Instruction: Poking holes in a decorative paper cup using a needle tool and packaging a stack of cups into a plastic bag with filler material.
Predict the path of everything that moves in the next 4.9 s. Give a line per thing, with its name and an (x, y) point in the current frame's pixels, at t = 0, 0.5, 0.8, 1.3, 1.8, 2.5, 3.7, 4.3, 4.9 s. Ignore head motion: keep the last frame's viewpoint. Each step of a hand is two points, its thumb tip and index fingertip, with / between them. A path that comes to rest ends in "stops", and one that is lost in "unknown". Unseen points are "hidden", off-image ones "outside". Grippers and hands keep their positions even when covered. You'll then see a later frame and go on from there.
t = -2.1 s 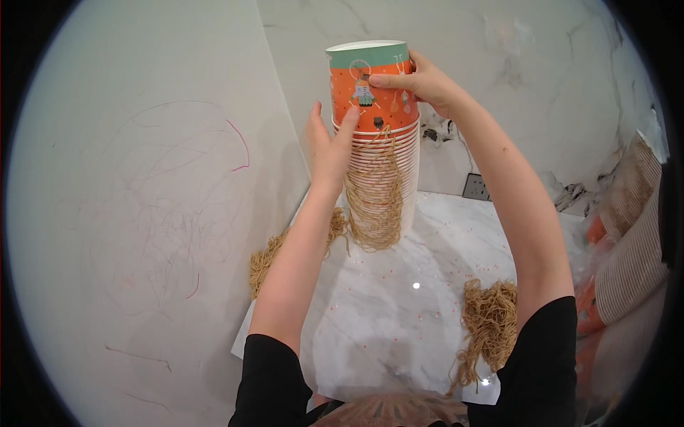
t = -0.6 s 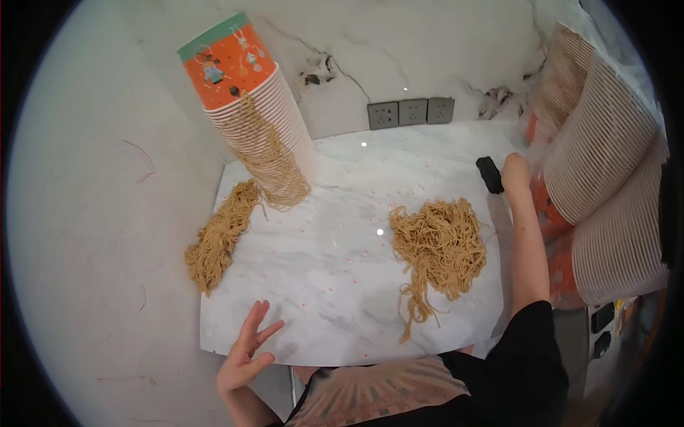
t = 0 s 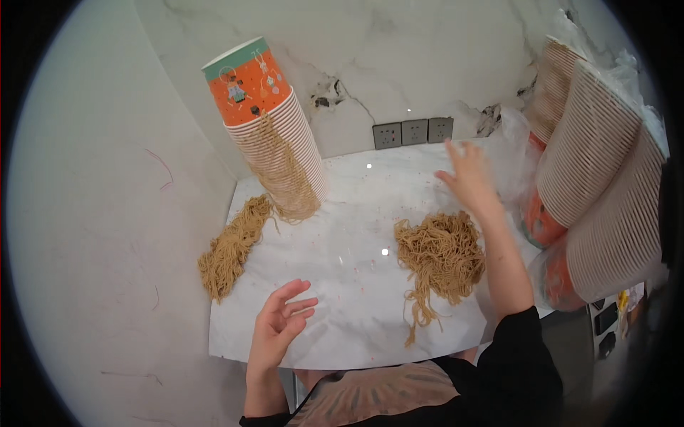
clear plastic bag: (511, 160) (522, 144) (500, 80) (350, 190) (339, 199) (275, 276) (288, 340) (171, 50) (228, 28)
left hand: (307, 321)/(298, 282) (296, 314)/(291, 283) (315, 303)/(309, 269) (282, 241)/(281, 223) (168, 267)/(192, 246) (283, 320)/(288, 299) (285, 342)/(286, 323) (148, 146)/(159, 126) (210, 89)/(210, 82)
right hand: (448, 173)/(450, 141) (537, 128)/(538, 115) (485, 86)/(480, 66) (425, 128)/(417, 132) (433, 129)/(420, 147) (348, 289)/(322, 254) (324, 353)/(308, 369) (200, 2)/(201, 6) (283, 45)/(285, 33)

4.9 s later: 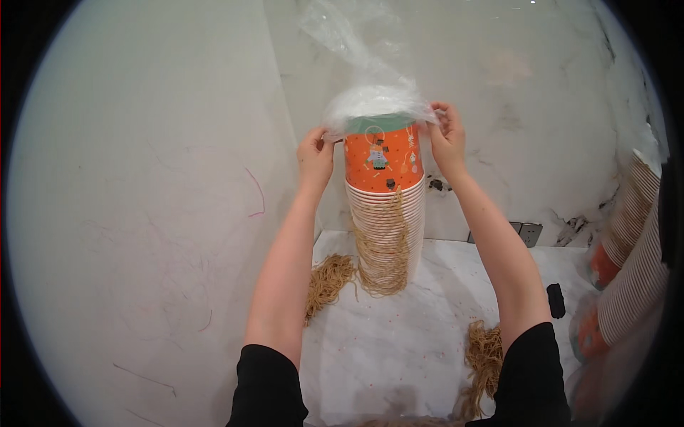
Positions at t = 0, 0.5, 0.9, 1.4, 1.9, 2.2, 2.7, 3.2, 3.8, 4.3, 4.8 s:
stack of orange paper cups: (385, 205) (385, 205) (385, 205) (385, 205) (388, 198) (387, 201) (384, 200) (385, 201) (382, 202) (385, 197) (342, 196)
clear plastic bag: (369, 77) (374, 101) (380, 142) (383, 169) (386, 178) (386, 183) (385, 193) (385, 197) (383, 199) (386, 200) (341, 200)
left hand: (334, 133)/(334, 126) (340, 182)/(343, 179) (346, 256)/(351, 249) (327, 181)/(329, 171) (377, 211)/(347, 186) (387, 257)/(354, 232) (369, 231)/(322, 203) (398, 246)/(349, 215) (389, 268)/(355, 237) (399, 274)/(369, 240) (350, 251)/(344, 238)
right hand: (421, 117)/(424, 105) (437, 169)/(436, 163) (441, 231)/(441, 224) (441, 186)/(442, 177) (421, 182)/(428, 162) (428, 230)/(422, 221) (451, 185)/(458, 174) (428, 218)/(421, 205) (427, 242)/(431, 237) (431, 238)/(423, 241) (378, 245)/(404, 239)

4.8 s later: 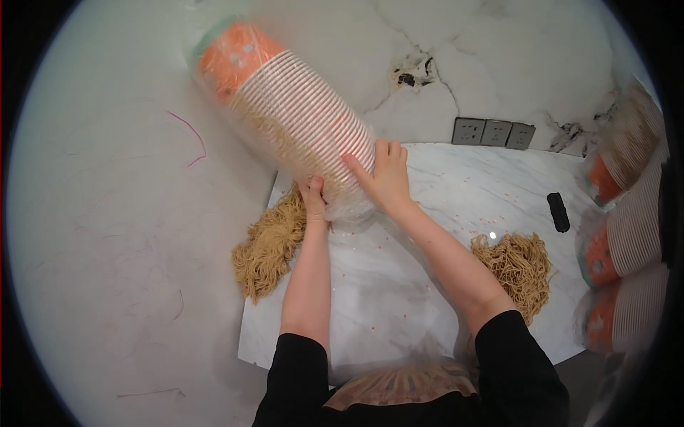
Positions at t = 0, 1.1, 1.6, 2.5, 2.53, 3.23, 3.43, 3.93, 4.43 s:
stack of orange paper cups: (294, 115) (349, 223) (365, 236) (362, 231) (362, 231) (362, 236) (362, 235) (364, 231) (355, 217)
clear plastic bag: (292, 120) (348, 235) (368, 261) (374, 313) (381, 311) (378, 307) (376, 296) (378, 285) (372, 262)
left hand: (317, 176)/(307, 161) (293, 253)/(321, 235) (352, 347)/(302, 299) (319, 354)/(302, 324) (317, 365)/(302, 334) outside/(415, 417) outside/(406, 415) (407, 366)/(441, 352) (403, 324)/(402, 321)
right hand: (346, 163)/(377, 150) (401, 292)/(376, 268) (426, 309)/(425, 281) outside/(454, 426) outside/(462, 426) (401, 404)/(378, 395) (393, 401)/(382, 394) (391, 410)/(385, 407) (435, 372)/(416, 401)

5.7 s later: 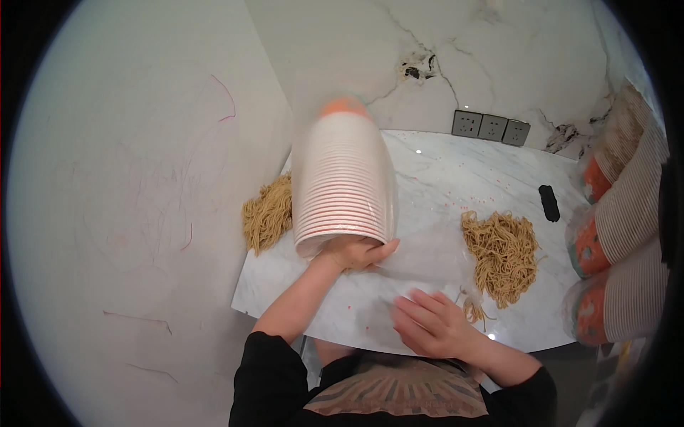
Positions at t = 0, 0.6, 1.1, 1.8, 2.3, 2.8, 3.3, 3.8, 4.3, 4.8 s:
stack of orange paper cups: (343, 179) (355, 183) (350, 190) (353, 190) (352, 190) (357, 191) (358, 189) (352, 198) (358, 188) (358, 188)
clear plastic bag: (351, 201) (360, 202) (355, 200) (356, 202) (354, 204) (360, 205) (361, 206) (355, 218) (358, 214) (362, 213)
left hand: (384, 260)/(388, 239) (337, 135)/(331, 105) (344, 108)/(337, 106) unknown
right hand: (410, 329)/(403, 312) (410, 271)/(417, 222) (398, 276)/(401, 220) (397, 282)/(406, 223) (388, 286)/(404, 219) (392, 300)/(406, 226) (381, 267)/(408, 207) (403, 281)/(415, 222) (410, 311)/(403, 286) (406, 320)/(395, 296)

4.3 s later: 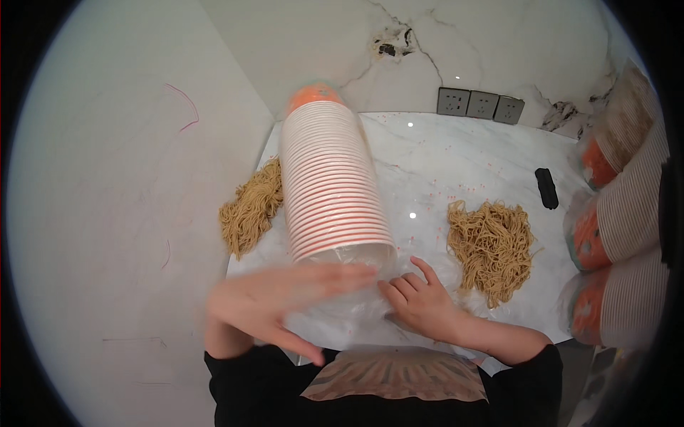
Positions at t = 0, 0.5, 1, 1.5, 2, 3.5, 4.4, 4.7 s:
left hand: (321, 338)/(358, 264) (362, 299)/(382, 282) (357, 291)/(367, 283) (366, 316)/(387, 290) (363, 290)/(366, 275) (349, 320)/(350, 317) (339, 346)/(339, 338) (352, 337)/(345, 335)
right hand: (395, 311)/(386, 286) (392, 321)/(378, 298) (403, 316)/(398, 302) (394, 325)/(391, 306) (401, 310)/(388, 295) (367, 289)/(352, 278) (351, 309)/(355, 299) (362, 300)/(334, 291)

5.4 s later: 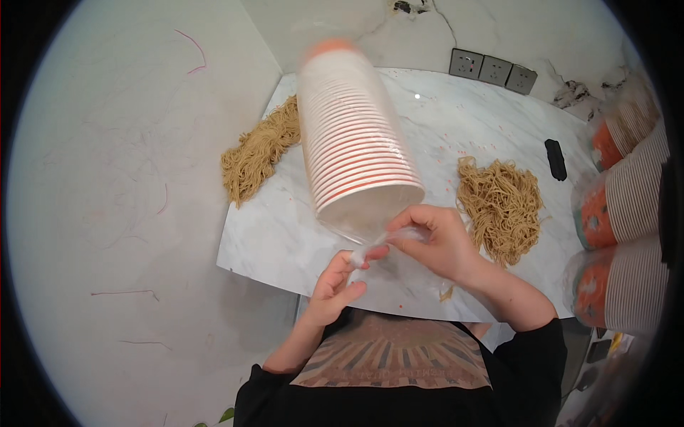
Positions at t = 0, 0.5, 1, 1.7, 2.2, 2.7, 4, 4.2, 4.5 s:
stack of orange paper cups: (354, 133) (362, 131) (363, 132) (357, 137) (348, 140) (345, 147) (321, 134) (298, 131) (239, 136)
clear plastic bag: (358, 158) (368, 158) (370, 157) (365, 161) (354, 163) (351, 170) (317, 143) (296, 140) (237, 143)
left hand: (365, 284)/(364, 268) (380, 297)/(385, 259) (379, 287)/(393, 228) (384, 296)/(395, 261) (372, 280)/(364, 275) (370, 290)/(348, 302) (287, 210)/(250, 184) (233, 198)/(218, 184) (138, 175)/(151, 157)
right hand: (394, 243)/(391, 231) (408, 267)/(405, 250) (410, 271)/(419, 255) (410, 264)/(412, 259) (409, 234)/(396, 239) (357, 235)/(353, 230) (346, 245)/(372, 170) (310, 260)/(325, 180) (295, 267)/(257, 200)

